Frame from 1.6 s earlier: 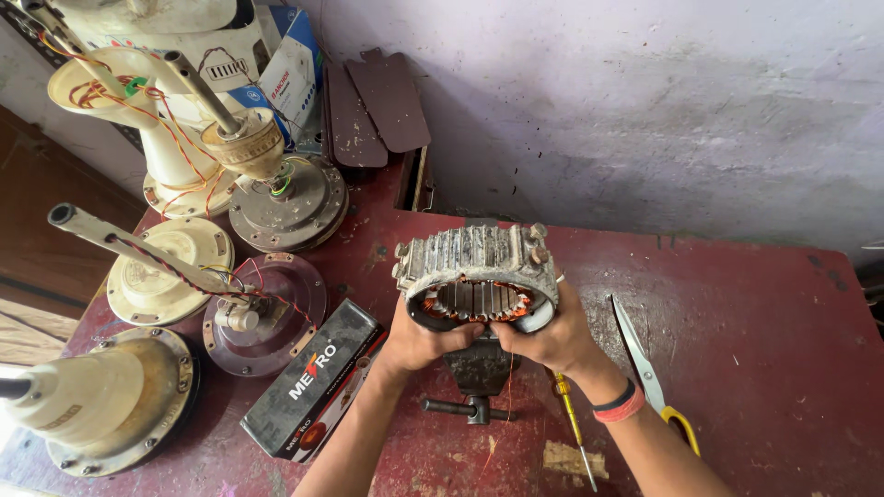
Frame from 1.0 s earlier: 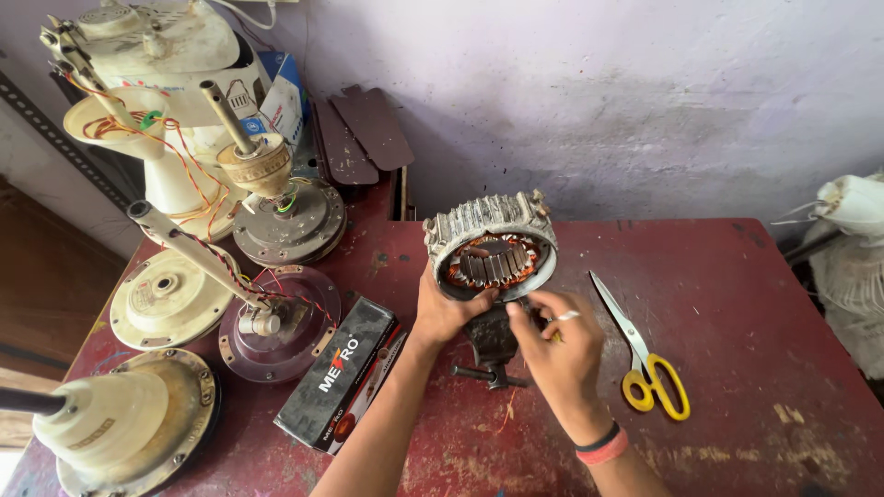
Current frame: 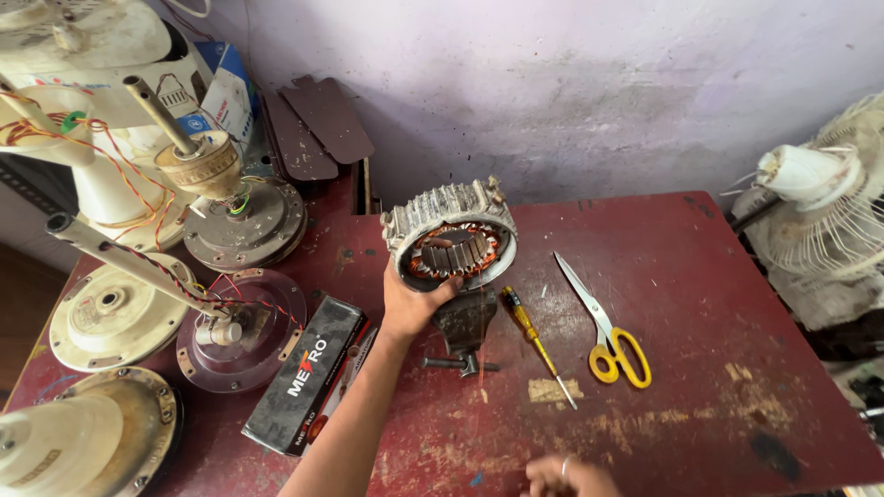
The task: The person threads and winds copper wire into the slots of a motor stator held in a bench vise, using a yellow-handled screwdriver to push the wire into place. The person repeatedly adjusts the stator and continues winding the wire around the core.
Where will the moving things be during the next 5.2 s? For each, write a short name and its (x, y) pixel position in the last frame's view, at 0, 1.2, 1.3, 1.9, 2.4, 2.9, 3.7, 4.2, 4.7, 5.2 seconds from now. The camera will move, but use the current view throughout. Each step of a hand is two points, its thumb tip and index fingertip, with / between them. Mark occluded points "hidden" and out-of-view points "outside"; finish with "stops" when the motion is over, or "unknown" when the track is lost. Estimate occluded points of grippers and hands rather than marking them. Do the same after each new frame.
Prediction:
loose copper wire strand: hidden (486, 354) (488, 357) (482, 372) (479, 329) (470, 356) (477, 285) (464, 268) (455, 257) (457, 258)
left hand: (460, 282)/(443, 248) (459, 280)/(443, 246) (459, 279)/(441, 245) (461, 284)/(436, 243) (463, 284)/(435, 242) (445, 305)/(432, 283) (484, 311)/(469, 291) (463, 292)/(449, 281) (454, 283)/(449, 259) (450, 282)/(447, 258)

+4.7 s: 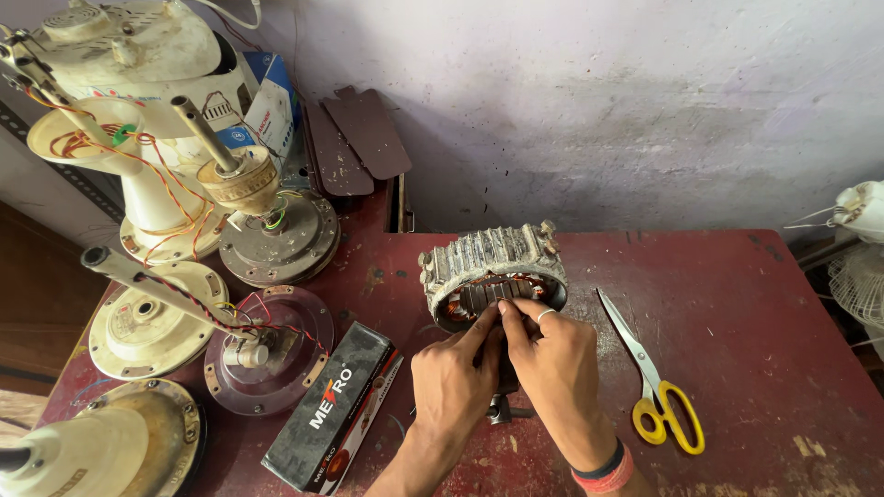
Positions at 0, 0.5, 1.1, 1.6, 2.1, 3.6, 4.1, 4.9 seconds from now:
loose copper wire strand: (499, 306) (500, 307) (501, 338) (515, 370) (514, 349) (514, 351) (519, 353) (522, 358)
left hand: (495, 333)/(492, 306) (491, 331)/(489, 305) (493, 332)/(489, 303) (504, 333)/(484, 283) (394, 304)/(402, 290) (475, 273)/(482, 268) (486, 277)/(494, 266) (451, 354)/(435, 251)
right hand: (507, 307)/(511, 303) (514, 306)/(515, 299) (519, 364)/(529, 341) (521, 402)/(522, 390) (517, 368)/(521, 359) (517, 369)/(521, 357) (524, 376)/(529, 364) (528, 377)/(536, 366)

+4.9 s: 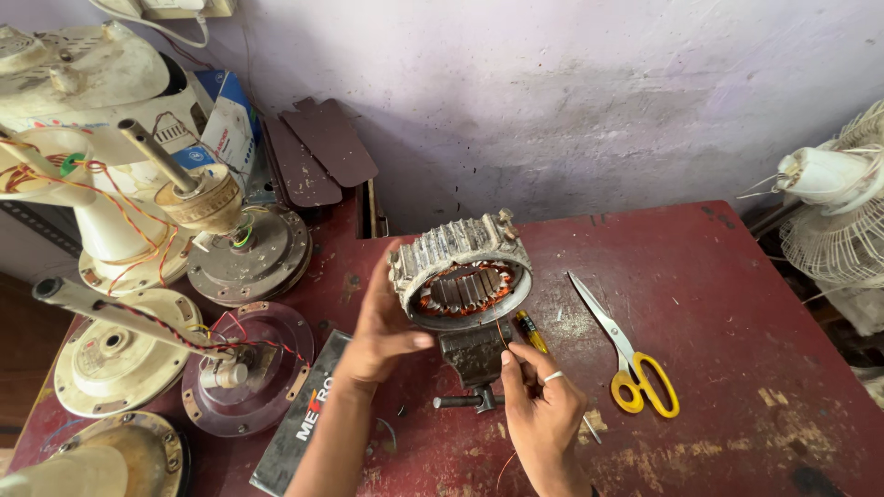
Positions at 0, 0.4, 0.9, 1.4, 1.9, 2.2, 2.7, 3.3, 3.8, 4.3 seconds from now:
left hand: (429, 344)/(405, 245) (485, 322)/(461, 276) (487, 317)/(460, 278) (478, 325)/(463, 278) (475, 328)/(462, 290) (473, 323)/(452, 278) (476, 314)/(453, 278) (466, 311)/(448, 278) (459, 302)/(446, 278) (459, 302)/(447, 278)
right hand: (507, 358)/(514, 346) (511, 361)/(516, 350) (519, 376)/(523, 365) (527, 413)/(544, 387) (490, 321)/(513, 238) (486, 313)/(488, 254) (488, 307)/(488, 257) (488, 312)/(503, 284) (476, 315)/(469, 309) (473, 315)/(471, 308)

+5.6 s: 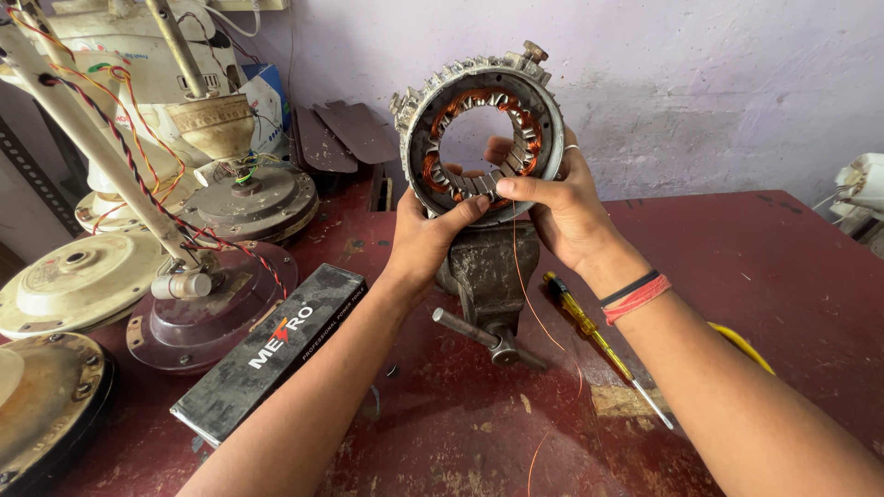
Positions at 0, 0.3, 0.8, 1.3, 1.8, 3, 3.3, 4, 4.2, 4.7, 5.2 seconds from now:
loose copper wire strand: (532, 306) (532, 306) (532, 306) (532, 306) (526, 301) (505, 318) (505, 318) (505, 318) (505, 318) (505, 318) (471, 419)
left hand: (483, 202)/(464, 175) (485, 202)/(458, 166) (489, 207)/(458, 172) (486, 208)/(459, 176) (491, 207)/(472, 181) (489, 213)/(457, 168) (497, 220)/(444, 155) (496, 207)/(453, 158) (493, 206)/(453, 157) (491, 204)/(451, 162) (495, 203)/(464, 162)
right hand: (506, 185)/(522, 119) (522, 183)/(502, 141) (513, 198)/(508, 155) (560, 193)/(571, 167) (532, 232)/(512, 224) (568, 114)/(588, 41) (512, 205)/(504, 140) (515, 211)/(506, 140) (512, 210)/(501, 141) (548, 254)/(524, 230) (527, 376)/(539, 368)

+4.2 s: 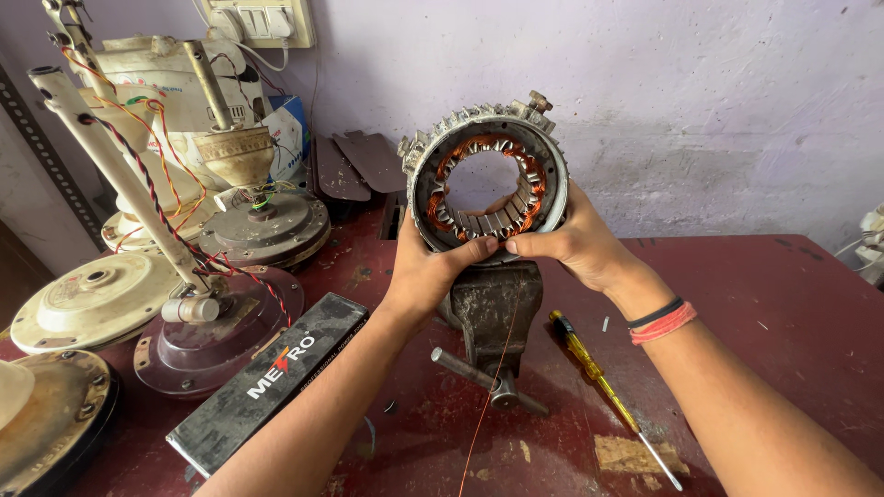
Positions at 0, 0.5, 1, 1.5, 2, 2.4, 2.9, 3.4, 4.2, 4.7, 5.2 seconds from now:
loose copper wire strand: (503, 352) (503, 352) (460, 456) (504, 357) (504, 357) (504, 357) (504, 357) (501, 361) (445, 460) (473, 355) (477, 356)
left hand: (493, 242)/(457, 192) (491, 240)/(456, 196) (496, 240)/(467, 198) (492, 242)/(466, 201) (495, 241)/(471, 202) (495, 243)/(458, 194) (493, 242)/(456, 197) (493, 238)/(456, 195) (509, 248)/(438, 181) (503, 252)/(448, 187) (496, 256)/(456, 194)
right hand: (511, 247)/(504, 179) (544, 292)/(522, 267) (517, 415)/(529, 409) (551, 179)/(573, 143) (514, 234)/(517, 186) (511, 238)/(512, 193) (555, 262)/(579, 228) (525, 319)/(505, 301) (471, 440)/(481, 432) (486, 250)/(502, 248) (514, 199)/(518, 200)

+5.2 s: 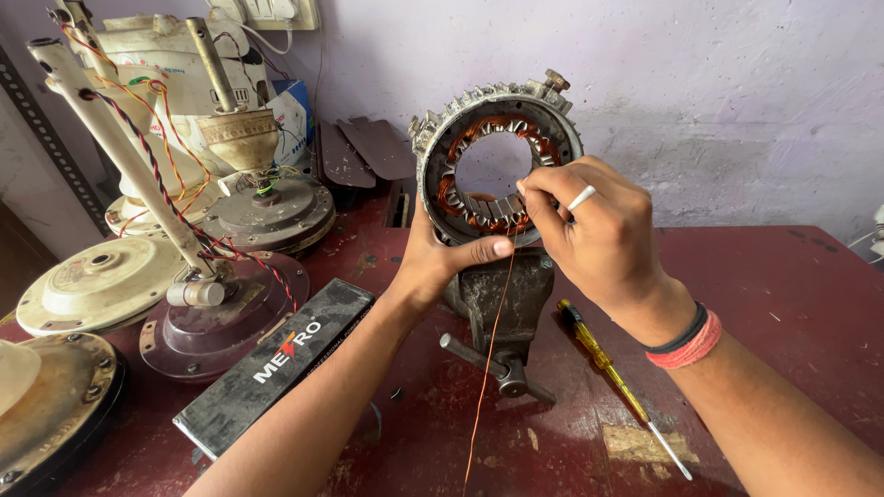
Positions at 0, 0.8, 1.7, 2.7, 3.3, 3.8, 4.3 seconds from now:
loose copper wire strand: (492, 345) (467, 351) (504, 366) (494, 359) (518, 372) (500, 364) (506, 366)
left hand: (507, 244)/(465, 181) (493, 217)/(460, 180) (501, 220)/(461, 176) (493, 230)/(463, 171) (490, 228)/(465, 179) (487, 236)/(480, 187) (485, 236)/(492, 204)
right hand: (527, 185)/(533, 186) (493, 234)/(517, 267) (516, 210)/(514, 204) (501, 211)/(504, 205) (522, 280)/(523, 266) (521, 222)/(517, 212) (513, 241)/(515, 230)

